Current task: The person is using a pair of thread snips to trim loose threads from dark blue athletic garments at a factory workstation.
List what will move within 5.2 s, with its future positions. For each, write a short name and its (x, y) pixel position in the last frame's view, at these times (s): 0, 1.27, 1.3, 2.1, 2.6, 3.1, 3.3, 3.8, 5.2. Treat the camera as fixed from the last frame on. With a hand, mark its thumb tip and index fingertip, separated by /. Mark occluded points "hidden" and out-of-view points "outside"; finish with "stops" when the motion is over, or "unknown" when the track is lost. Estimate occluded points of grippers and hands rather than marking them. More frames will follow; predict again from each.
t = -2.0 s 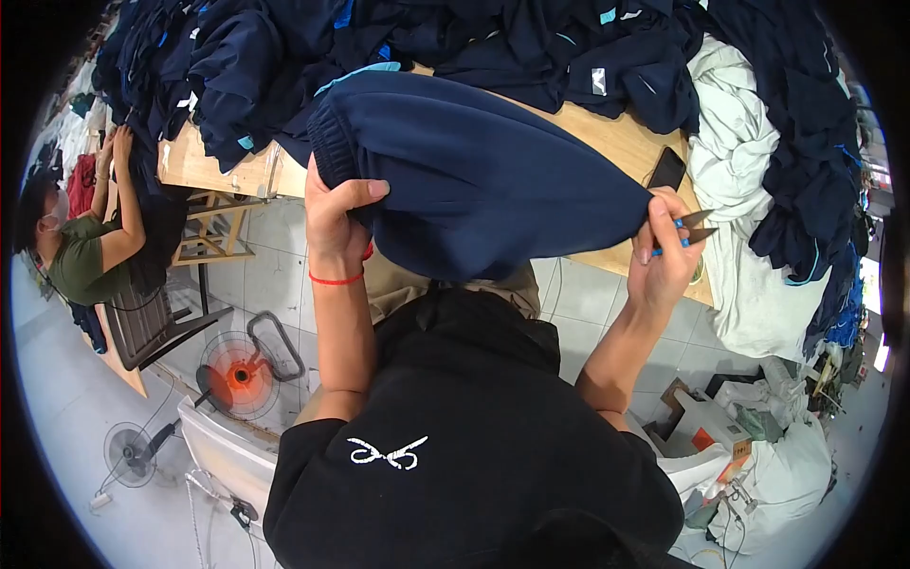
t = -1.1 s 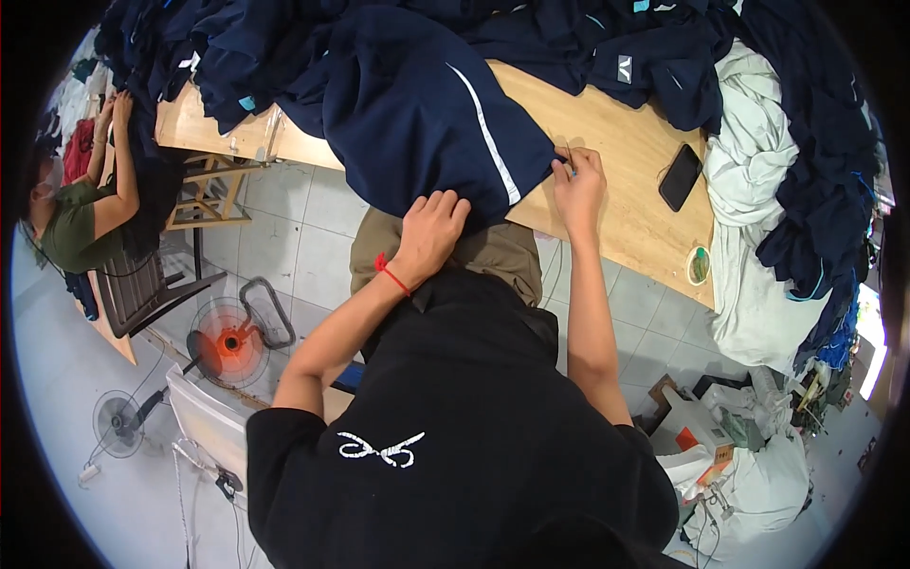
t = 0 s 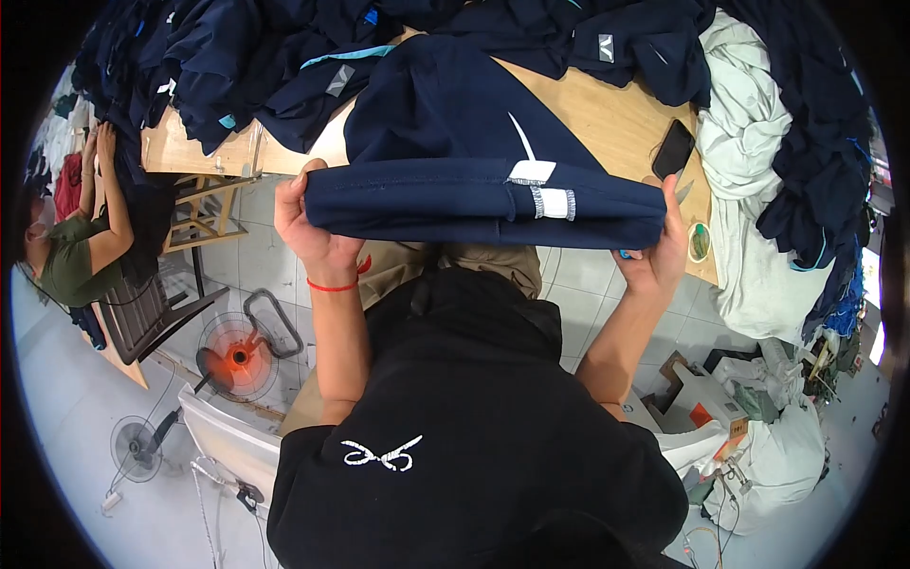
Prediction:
navy shorts with white stripes: (469, 159) (464, 133) (465, 133) (463, 152) (462, 134) (447, 124) (437, 110) (447, 115) (445, 115)
blue-handled thread snips: (657, 220) (632, 218) (633, 215) (628, 205) (662, 185) (627, 134) (635, 187) (564, 204) (552, 212)
left hand: (290, 179)/(308, 187) (302, 181)/(336, 127) (303, 182)/(335, 133) (371, 175)/(377, 147) (518, 239)/(517, 209) (497, 163)/(519, 159) (469, 137)/(481, 110) (489, 166)/(433, 91) (502, 190)/(439, 114)
right hand: (674, 178)/(655, 201) (638, 178)/(632, 177) (638, 180)/(632, 180) (623, 196)/(608, 210) (647, 177)/(630, 185) (605, 116)/(586, 105) (621, 161)/(594, 142) (547, 203)/(560, 194) (515, 205)/(540, 200)

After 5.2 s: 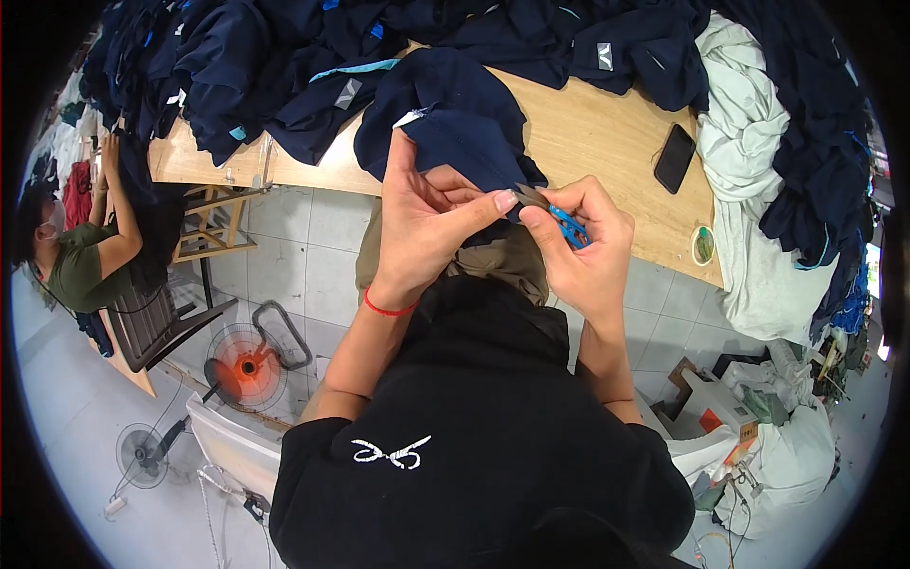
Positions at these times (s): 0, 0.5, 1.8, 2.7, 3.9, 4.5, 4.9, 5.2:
navy shorts with white stripes: (452, 125) (455, 124) (447, 126) (468, 136) (477, 139) (475, 147) (470, 161) (489, 163)
blue-handled thread snips: (556, 216) (558, 216) (573, 196) (634, 198) (594, 221) (628, 195) (670, 213) (660, 212)
left hand: (508, 196)/(447, 124) (509, 197)/(449, 124) (516, 194)/(513, 167) (440, 146)/(435, 126) (490, 211)/(479, 200) (365, 180)/(395, 172) (316, 191)/(338, 204) (335, 190)/(371, 199)
right hand: (521, 211)/(544, 205) (525, 209)/(546, 205) (548, 187)/(536, 188) (616, 182)/(603, 185) (570, 216)/(574, 214) (605, 183)/(597, 179) (644, 193)/(638, 188) (637, 196)/(631, 190)

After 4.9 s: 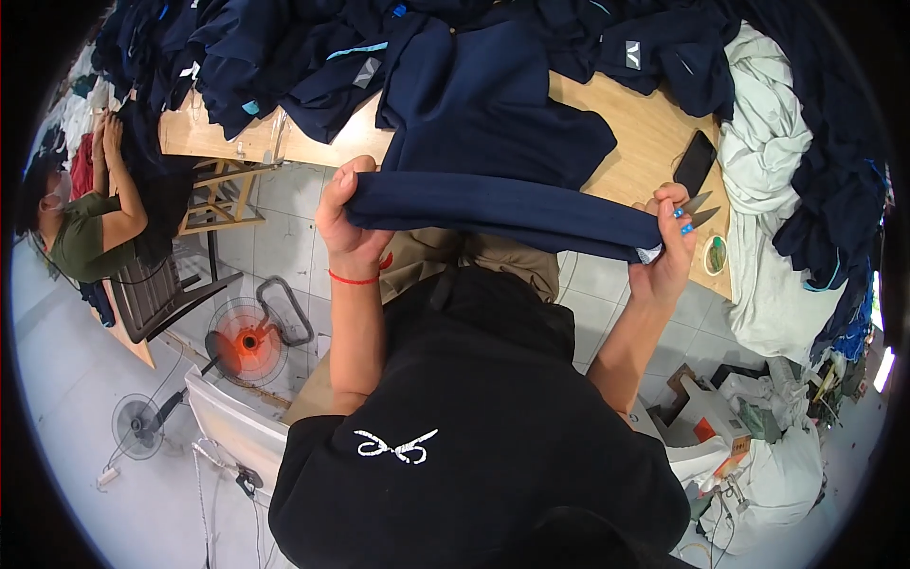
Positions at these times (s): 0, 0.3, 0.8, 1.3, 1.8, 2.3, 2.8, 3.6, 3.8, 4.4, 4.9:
navy shorts with white stripes: (486, 149) (507, 153) (487, 119) (493, 124) (504, 142) (508, 140) (504, 122) (504, 108) stops
blue-handled thread snips: (687, 219) (677, 217) (632, 215) (627, 213) (632, 198) (654, 197) (634, 201) (613, 241) (588, 233) (623, 203) (602, 213)
left hand: (324, 171)/(347, 185) (345, 172)/(382, 182) (352, 142)/(391, 106) (356, 143)/(389, 120) (467, 166)/(511, 203) (447, 173)/(455, 155) (565, 211)/(565, 204) (543, 189)/(549, 161) (544, 199)/(546, 166) (516, 204)/(538, 170) (525, 201)/(534, 195)
right hand: (662, 197)/(656, 191) (656, 200)/(649, 193) (633, 186)/(624, 166) (630, 181)/(614, 160) (619, 180)/(606, 168) (636, 192)/(616, 168) (603, 192)/(593, 167) (578, 219)/(610, 202) (552, 222)/(586, 210) (594, 191)/(608, 169) (576, 205)/(574, 183)

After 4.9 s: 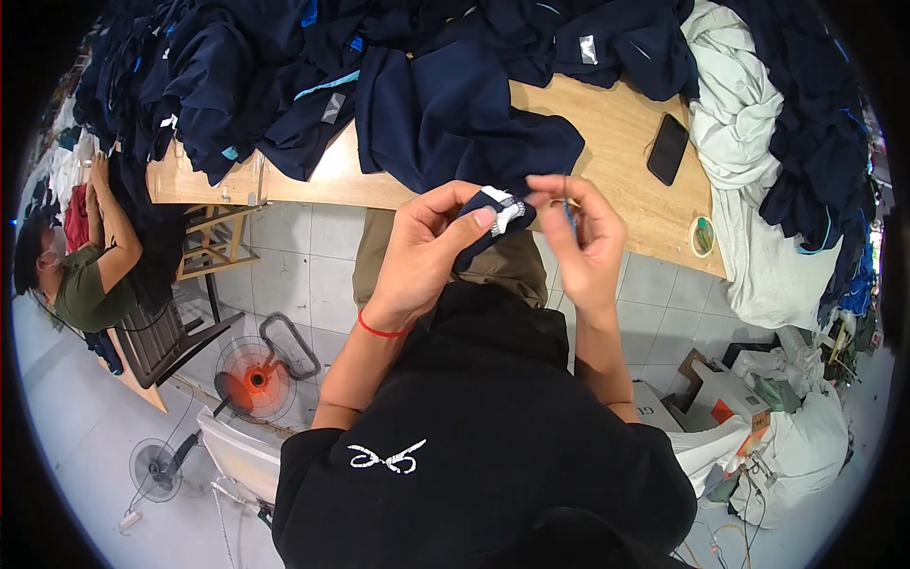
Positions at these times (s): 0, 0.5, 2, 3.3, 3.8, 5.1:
navy shorts with white stripes: (464, 131) (463, 132) (450, 139) (498, 145) (487, 161) (466, 151)
blue-handled thread snips: (569, 213) (557, 245) (673, 112) (554, 165) (599, 165) (510, 153)
left hand: (490, 214)/(499, 206) (484, 228)/(494, 211) (403, 145)/(416, 124) (462, 179)/(438, 141) (405, 172)/(403, 173) (375, 157)/(371, 149)
right hand: (541, 210)/(537, 189) (525, 238)/(541, 229) (648, 85)/(646, 86) (544, 148)/(537, 150) (586, 150)/(574, 148) (509, 163)/(523, 143)

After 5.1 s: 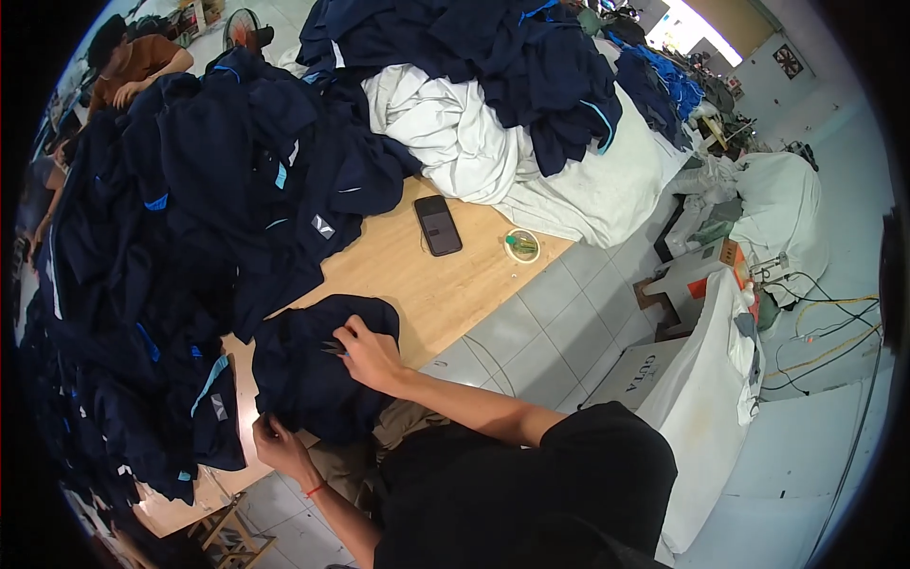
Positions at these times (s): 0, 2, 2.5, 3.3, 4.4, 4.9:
navy shorts with white stripes: (316, 370) (320, 398) (315, 395) (322, 398) (345, 411) (337, 391)
blue-handled thread snips: (338, 349) (433, 276) (454, 301) (431, 260) (358, 316) (366, 320)
left hand: (270, 419)/(264, 415) (224, 473)/(223, 445) (219, 498)/(221, 440) (265, 475)/(241, 438) (339, 439)/(337, 377) (267, 368)/(276, 364)
right hand: (345, 355)/(339, 334) (419, 279)/(408, 283) (434, 273)/(435, 274) (427, 272)/(401, 277) (332, 321)/(328, 322) (342, 337)/(344, 335)

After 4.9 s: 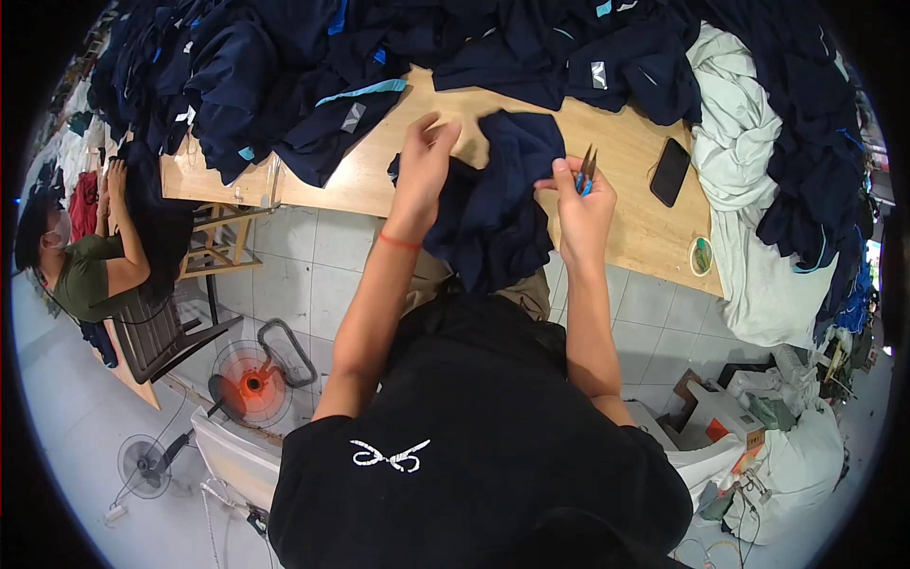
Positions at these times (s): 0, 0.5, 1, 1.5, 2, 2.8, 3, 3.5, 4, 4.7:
navy shorts with white stripes: (495, 202) (486, 191) (468, 171) (481, 183) (459, 169) (455, 156) (468, 159) (451, 168) (464, 165) (459, 165)
blue-handled thread snips: (584, 176) (552, 213) (547, 222) (583, 204) (600, 184) (554, 182) (588, 217) (511, 159) (697, 246) (526, 208)
left hand: (453, 124)/(458, 129) (458, 199)/(470, 191) (437, 191)/(449, 144) (462, 229)/(464, 211) (395, 166)/(399, 154) (487, 150)/(478, 144) (484, 167)/(481, 173) (325, 173)/(325, 162) (364, 184)/(362, 177) (428, 214)/(430, 197)
right hand: (552, 167)/(551, 167) (526, 213)/(538, 204) (514, 209)/(520, 189) (556, 180)/(556, 173) (577, 169)/(574, 169) (532, 174)/(533, 172) (565, 203)/(562, 202) (507, 160)/(516, 156) (680, 235)/(683, 237) (515, 205)/(513, 187)

